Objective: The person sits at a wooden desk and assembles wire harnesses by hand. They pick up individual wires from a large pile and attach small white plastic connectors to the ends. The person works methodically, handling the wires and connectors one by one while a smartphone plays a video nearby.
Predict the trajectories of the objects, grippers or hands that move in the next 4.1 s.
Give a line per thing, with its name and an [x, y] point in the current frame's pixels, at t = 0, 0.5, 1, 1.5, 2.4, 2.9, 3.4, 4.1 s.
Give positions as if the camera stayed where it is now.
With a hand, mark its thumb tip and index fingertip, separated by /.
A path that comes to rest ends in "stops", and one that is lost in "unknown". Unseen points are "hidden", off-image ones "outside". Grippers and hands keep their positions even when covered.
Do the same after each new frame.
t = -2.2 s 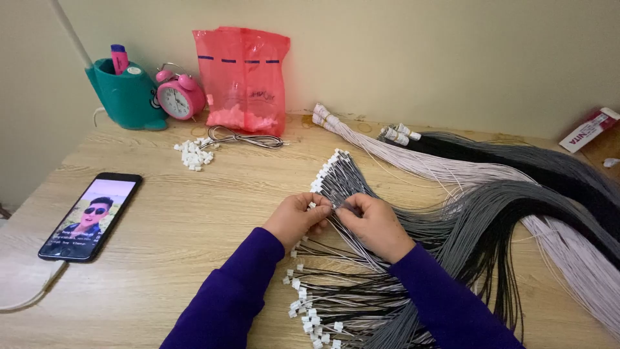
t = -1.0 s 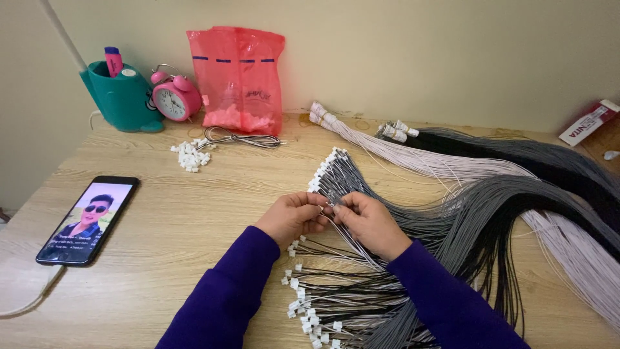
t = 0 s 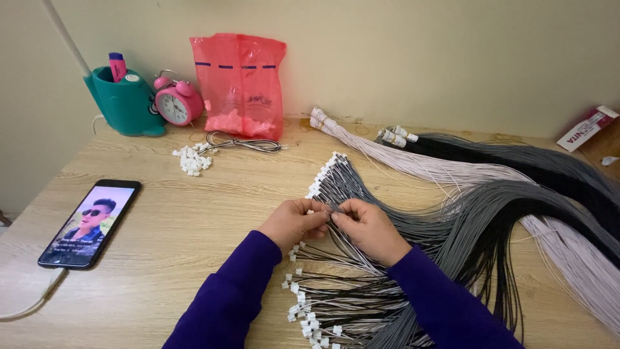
left hand: [328, 217]/[328, 214] [328, 212]/[324, 210] [324, 206]/[323, 203] [323, 206]/[321, 204] [325, 207]/[322, 205] stops
right hand: [338, 219]/[338, 220] [338, 218]/[339, 221] [337, 217]/[340, 219] [340, 216]/[342, 218] [335, 218]/[338, 220] [337, 214]/[338, 213] [347, 204]/[347, 200] [335, 212]/[336, 210]

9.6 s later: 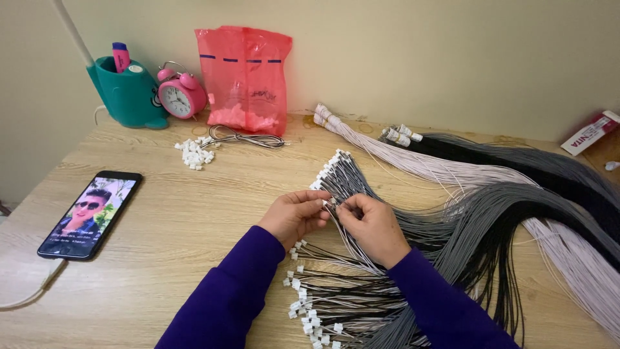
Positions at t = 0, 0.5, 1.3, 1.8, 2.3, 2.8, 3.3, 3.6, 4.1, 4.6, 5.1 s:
right hand: [342, 212]/[341, 214] [344, 210]/[341, 217] [342, 209]/[341, 221] [342, 209]/[342, 218] [339, 207]/[339, 209] [336, 209]/[337, 214] [337, 207]/[338, 213] [336, 206]/[336, 212] [335, 203]/[329, 204] [345, 203]/[342, 201] [340, 208]/[339, 208]

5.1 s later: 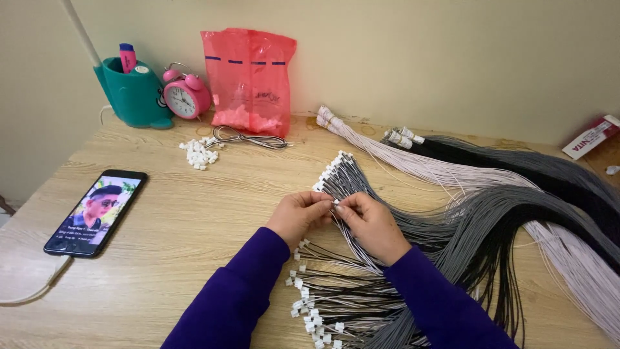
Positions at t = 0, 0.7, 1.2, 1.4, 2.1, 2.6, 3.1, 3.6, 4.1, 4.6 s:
bunch of wires with white connectors: [353, 239] [351, 241] [351, 241] [351, 241] [351, 241] [351, 241] [351, 241] [352, 239] [364, 224] [360, 226]
left hand: [331, 205]/[332, 200] [329, 207]/[332, 204] [330, 208]/[332, 204] [327, 208]/[328, 198] [328, 209]/[327, 198] [329, 208]/[328, 197] [331, 211]/[331, 200] [323, 201]/[324, 192] [324, 217]/[326, 206] [323, 210]/[324, 203]
right hand: [342, 208]/[341, 208] [338, 209]/[338, 209] [337, 213]/[337, 212] [339, 214]/[342, 213] [340, 214]/[340, 216] [340, 213]/[342, 217] [339, 214]/[340, 216] [327, 215]/[321, 211] [349, 204]/[342, 198] [340, 210]/[339, 207]

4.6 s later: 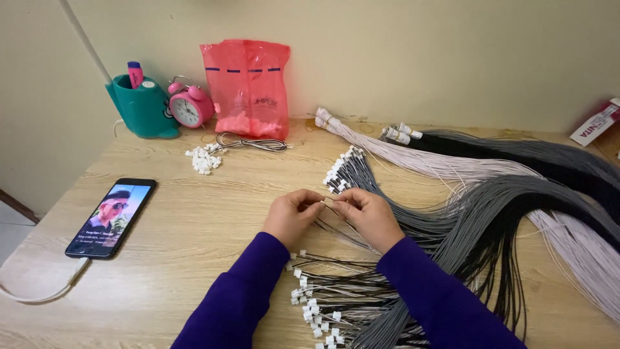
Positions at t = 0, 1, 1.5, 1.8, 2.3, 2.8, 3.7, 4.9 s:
small bunch of gray wires: hidden hidden hidden hidden hidden hidden [378, 330] [379, 211]
left hand: [322, 207]/[323, 200] [329, 193]/[332, 188] [329, 192]/[332, 190] [331, 194]/[334, 192] [330, 195]/[331, 189] [330, 222]/[333, 213] [333, 223]/[333, 213] [338, 213]/[334, 206]
right hand: [336, 205]/[335, 203] [345, 201]/[344, 207] [345, 201]/[345, 207] [343, 203]/[341, 208] [348, 202]/[347, 195] [370, 195]/[374, 192] [372, 347]/[368, 318] [366, 203]/[363, 210]

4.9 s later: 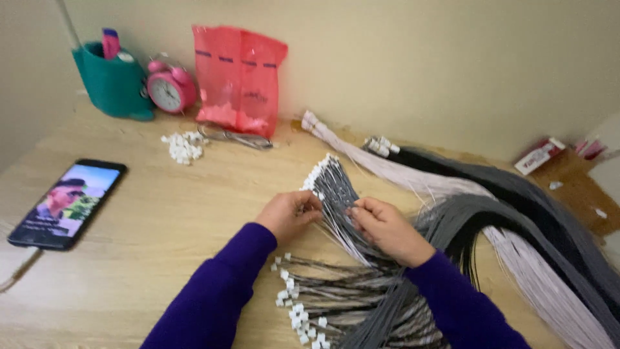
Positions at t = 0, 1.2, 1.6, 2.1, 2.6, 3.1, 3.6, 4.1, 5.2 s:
small bunch of gray wires: [366, 217] [341, 209] [340, 210] [338, 210] [337, 212] [336, 211] [335, 211] [336, 209] [340, 207]
left hand: [323, 216]/[319, 209] [316, 213]/[318, 178] [317, 213]/[321, 179] [316, 203]/[317, 198] [315, 202]/[316, 200] [309, 207]/[316, 195] [310, 205]/[313, 199] [314, 201]/[317, 197] [317, 202]/[313, 197]
right hand: [355, 209]/[351, 216] [335, 197]/[328, 203] [332, 198]/[324, 203] [332, 203]/[329, 205] [331, 203]/[326, 206] [329, 206]/[328, 208] [328, 208]/[328, 210] [330, 206]/[328, 206] [332, 197]/[328, 198]

